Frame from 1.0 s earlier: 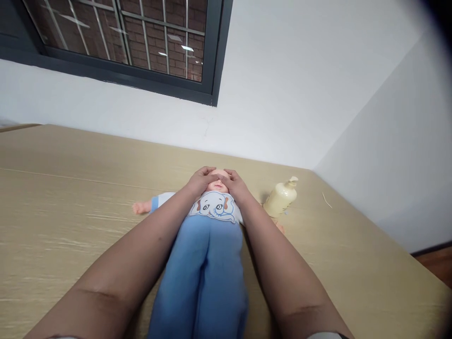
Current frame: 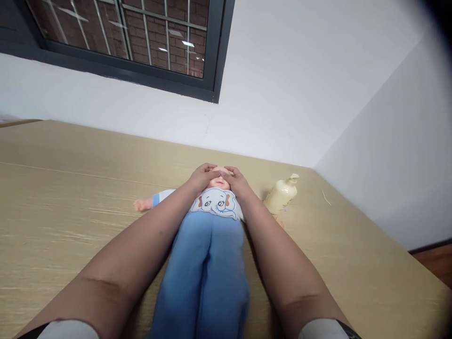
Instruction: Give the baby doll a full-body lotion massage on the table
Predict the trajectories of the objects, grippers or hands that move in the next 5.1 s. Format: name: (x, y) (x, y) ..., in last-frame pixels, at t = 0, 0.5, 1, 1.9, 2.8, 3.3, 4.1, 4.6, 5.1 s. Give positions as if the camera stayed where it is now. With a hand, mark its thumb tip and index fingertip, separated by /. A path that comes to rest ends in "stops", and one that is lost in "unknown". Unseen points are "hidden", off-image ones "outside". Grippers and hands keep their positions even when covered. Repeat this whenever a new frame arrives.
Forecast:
left hand: (222, 173)/(218, 169) (216, 172)/(217, 166) (221, 171)/(218, 169) (220, 181)/(219, 167) (221, 173)/(218, 167) (219, 169)/(215, 167) (219, 170)/(215, 168) (220, 171)/(218, 169) (215, 171)/(216, 167)

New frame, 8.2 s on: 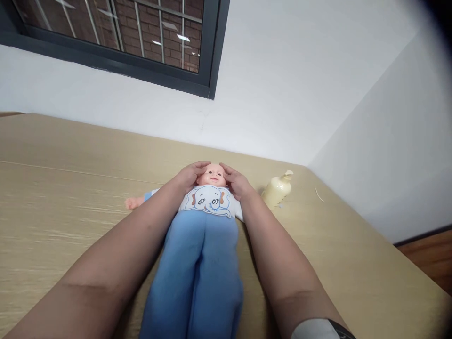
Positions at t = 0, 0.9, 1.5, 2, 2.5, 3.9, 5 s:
left hand: (212, 168)/(213, 164) (214, 168)/(213, 166) (215, 186)/(211, 162) (213, 183)/(208, 165) (210, 177)/(209, 166) stops
right hand: (222, 174)/(220, 164) (220, 174)/(219, 165) (214, 187)/(224, 162) (213, 185)/(221, 162) (222, 180)/(221, 163) (212, 182)/(220, 161) (211, 182)/(219, 163)

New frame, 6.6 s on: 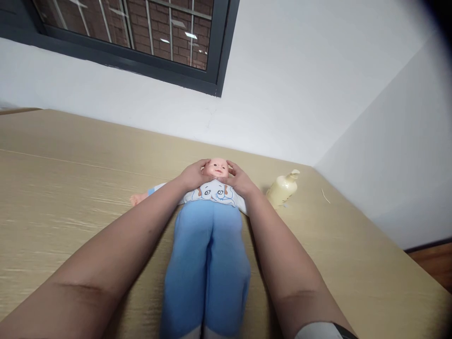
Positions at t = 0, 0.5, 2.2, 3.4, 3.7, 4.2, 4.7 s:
left hand: (217, 177)/(212, 160) (216, 170)/(213, 162) (217, 174)/(211, 160) (211, 165)/(210, 162) (207, 162)/(207, 157) (275, 165)/(278, 183) (275, 160)/(284, 174)
right hand: (219, 178)/(226, 160) (226, 176)/(225, 162) (221, 174)/(230, 159) (228, 168)/(226, 164) (238, 158)/(237, 150) (293, 161)/(291, 164) (288, 163)/(289, 168)

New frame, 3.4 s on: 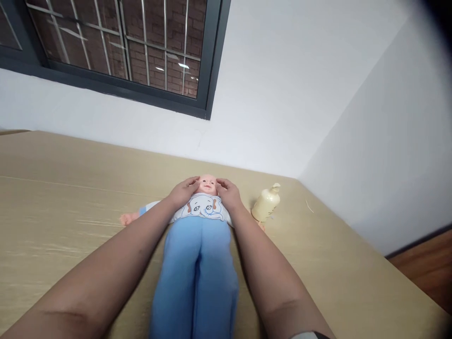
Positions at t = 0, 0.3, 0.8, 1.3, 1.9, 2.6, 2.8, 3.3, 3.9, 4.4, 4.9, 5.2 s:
left hand: (201, 183)/(201, 179) (197, 180)/(197, 175) (257, 181)/(262, 197) (258, 176)/(268, 188) (190, 154)/(212, 160) (175, 151)/(192, 154) (169, 148)/(188, 151) (182, 158)/(199, 161) (175, 154)/(197, 157) (171, 154)/(189, 158) (180, 155)/(195, 162) (169, 147)/(185, 154)
right hand: (217, 185)/(216, 181) (225, 176)/(224, 168) (274, 176)/(272, 179) (270, 179)/(272, 183) (182, 213)/(186, 170) (174, 207)/(175, 169) (168, 215)/(172, 174) (173, 210)/(181, 168) (165, 221)/(175, 173) (165, 212)/(176, 176) (161, 214)/(177, 168) (161, 212)/(175, 172)

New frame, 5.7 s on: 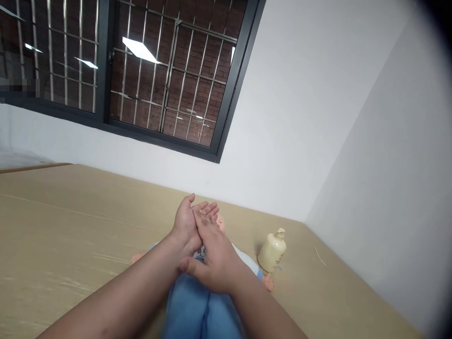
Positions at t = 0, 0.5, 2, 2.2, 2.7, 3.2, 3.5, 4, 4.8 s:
baby doll in white shirt and blue pants: (208, 286) (208, 286) (209, 283) (210, 282) (210, 276) (210, 275) (209, 274) (212, 277) (213, 283)
left hand: (195, 195)/(209, 199) (188, 188)/(201, 190) (202, 236)/(206, 234) (201, 236)/(203, 228) (225, 293)/(232, 252) (210, 253)/(208, 234) (201, 239)/(204, 234) (210, 261)/(213, 238) (213, 265)/(215, 234)
right hand: (177, 267)/(195, 211) (176, 281)/(188, 218) (225, 248)/(220, 238) (227, 247)/(222, 237) (228, 248)/(222, 238) (228, 247)/(222, 237) (227, 248)/(222, 237) (204, 291)/(204, 245) (231, 246)/(225, 245)

